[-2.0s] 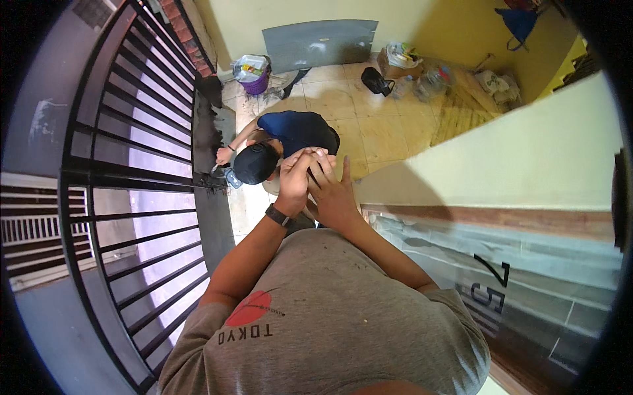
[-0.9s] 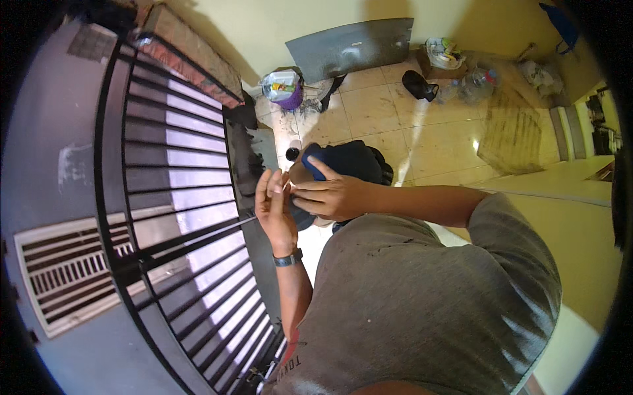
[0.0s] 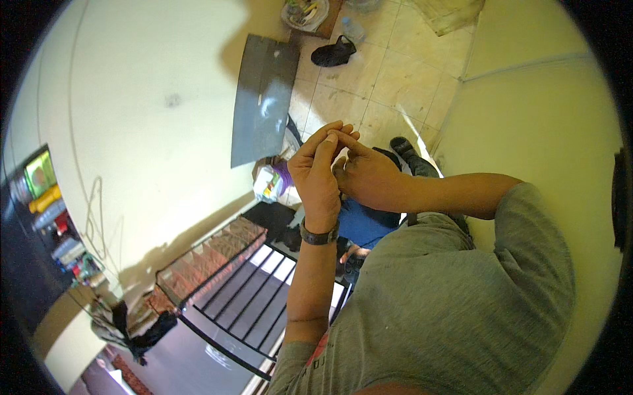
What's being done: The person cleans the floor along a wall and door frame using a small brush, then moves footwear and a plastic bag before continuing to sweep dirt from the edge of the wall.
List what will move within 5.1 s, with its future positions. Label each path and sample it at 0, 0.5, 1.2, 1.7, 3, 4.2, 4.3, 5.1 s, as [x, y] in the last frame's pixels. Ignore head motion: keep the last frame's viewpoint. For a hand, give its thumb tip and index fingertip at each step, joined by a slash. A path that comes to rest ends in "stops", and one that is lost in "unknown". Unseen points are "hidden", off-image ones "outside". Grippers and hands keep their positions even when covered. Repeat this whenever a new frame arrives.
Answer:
left hand: [327, 137]/[335, 125] [334, 121]/[342, 104] [329, 120]/[338, 97] [309, 34]/[316, 24] [413, 175]/[418, 179] [452, 204]/[448, 198] [449, 212]/[445, 207] [399, 202]/[396, 193]
right hand: [350, 182]/[354, 178] [348, 165]/[350, 164] [339, 165]/[338, 155] [325, 88]/[328, 90] [375, 165]/[387, 170] [357, 212]/[358, 215] [357, 212]/[356, 217] [345, 13]/[343, 5]

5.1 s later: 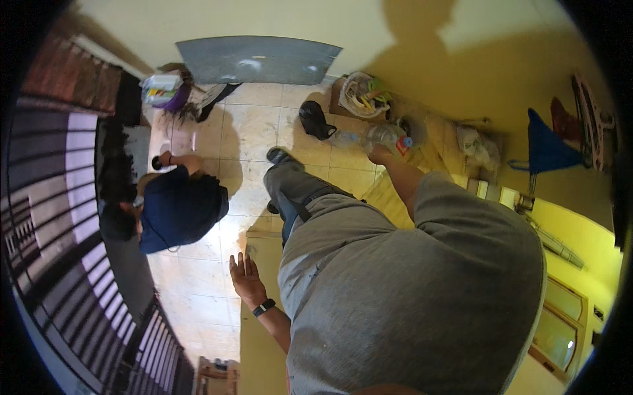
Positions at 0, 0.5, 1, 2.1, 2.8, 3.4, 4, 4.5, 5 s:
small green hand brush: [374, 100] [374, 100] [374, 100] [374, 87] [380, 92] [379, 92] [374, 86] [377, 91] [401, 61]
left hand: [229, 267]/[230, 256] [228, 195]/[227, 187] [275, 241]/[273, 244] [280, 212]/[281, 215] [283, 209]/[284, 213] [286, 217]/[288, 220] [289, 218]/[293, 220] [290, 224]/[295, 225] [294, 221]/[298, 221]
right hand: [363, 156]/[370, 152] [339, 158]/[344, 154] [362, 117]/[368, 121] [360, 83]/[375, 83] [368, 97]/[377, 100] [366, 100]/[371, 100] [365, 94]/[367, 95] [372, 91]/[377, 91] [391, 69]/[398, 67]

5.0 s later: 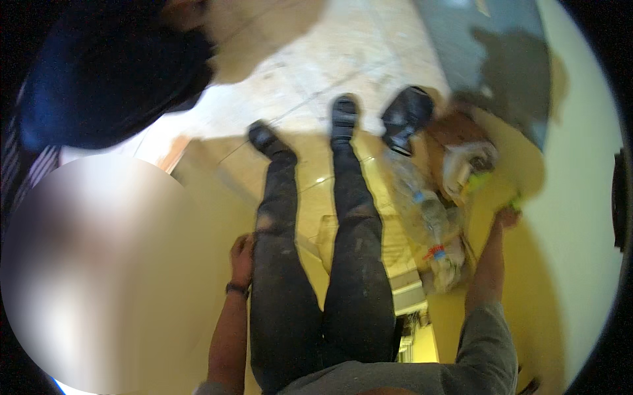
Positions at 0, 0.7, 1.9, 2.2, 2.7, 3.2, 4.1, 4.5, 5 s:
small green hand brush: [514, 203] outside [22, 255] hidden [36, 310] [59, 325] [60, 286] [81, 215] [128, 188]
left hand: [248, 237]/[252, 237] [227, 322]/[231, 305] [222, 331]/[226, 323] [154, 321]/[156, 311] [93, 271]/[98, 265] [95, 302]/[99, 293] [27, 223]/[29, 217] [59, 192]/[62, 185] [69, 213]/[77, 208]
right hand: [505, 201]/[509, 208] [252, 373]/[251, 363] [26, 209]/[23, 200] unknown

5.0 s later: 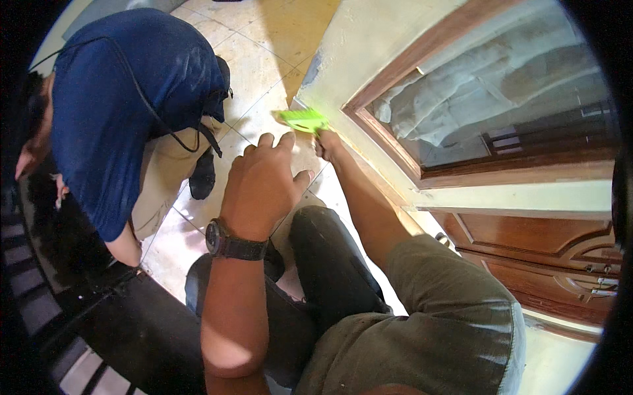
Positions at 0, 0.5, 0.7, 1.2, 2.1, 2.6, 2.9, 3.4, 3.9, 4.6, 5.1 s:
small green hand brush: [302, 120] [299, 120] [351, 163] [303, 152] [309, 138] [407, 219] [371, 199] [378, 216] [319, 139] [348, 184] [327, 122]
left hand: [303, 173]/[283, 134] [306, 207]/[279, 158] [288, 218]/[260, 168] [326, 223]/[312, 168] [323, 204]/[306, 164] [325, 207]/[318, 168] [337, 208]/[324, 170] [316, 232]/[310, 182] [321, 223]/[307, 178] [342, 220]/[337, 173] [335, 212]/[325, 168]
right hand: [312, 129]/[314, 136] [307, 123]/[310, 133] [361, 177]/[359, 181] [313, 165]/[315, 169] [317, 144]/[314, 147] [409, 229]/[408, 240] [380, 212]/[380, 227] [390, 224]/[386, 236] [326, 145]/[322, 150] [356, 208]/[356, 195] [327, 134]/[328, 137]

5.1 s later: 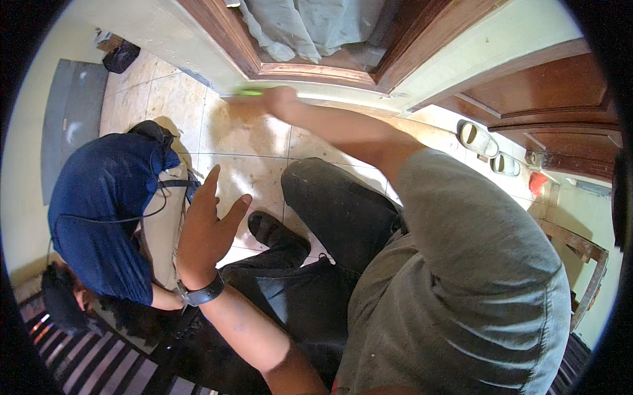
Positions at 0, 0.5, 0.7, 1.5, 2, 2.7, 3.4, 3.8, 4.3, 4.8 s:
small green hand brush: [249, 93] [399, 123] [308, 112] [310, 129] [250, 123] [444, 135] [455, 126] [424, 106] [417, 120] [433, 121]
left hand: [241, 203]/[212, 169] [247, 211]/[221, 173] [249, 223]/[216, 184] [199, 232]/[173, 191] [230, 225]/[208, 182] [230, 243]/[217, 198] [311, 264]/[299, 219] [319, 266]/[300, 223] [324, 262]/[305, 220] [309, 244]/[291, 206]
right hand: [256, 103]/[262, 103] [404, 132]/[405, 132] [329, 130]/[329, 125] [320, 133]/[327, 142] [262, 118]/[265, 116] [445, 147]/[446, 151] [438, 119]/[435, 123] [432, 118]/[430, 120] [424, 123]/[423, 125] [422, 132]/[421, 136]

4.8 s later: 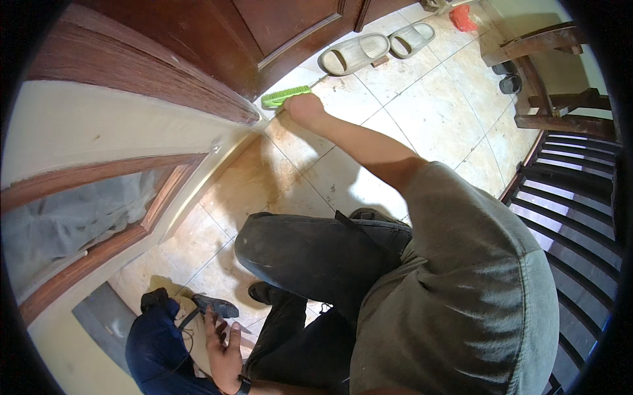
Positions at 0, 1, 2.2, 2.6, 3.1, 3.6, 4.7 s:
small green hand brush: [285, 97] [366, 42] [271, 157] [291, 117] [230, 183] [234, 171] [212, 200]
beige slide sandal: [354, 54] [400, 44] [394, 49] stops
beige slide sandal: [411, 39] [436, 29] stops
left hand: [233, 328]/[208, 311] [235, 329]/[208, 307] [251, 334]/[219, 314] [252, 336]/[217, 315] [256, 344]/[221, 324] [253, 352]/[216, 333] [255, 354]/[216, 335]
right hand: [285, 119]/[291, 120] [365, 59]/[367, 59] [274, 183]/[275, 181] [291, 140]/[297, 139] [237, 205]/[238, 203] [239, 189]/[244, 188] [223, 209]/[227, 206]

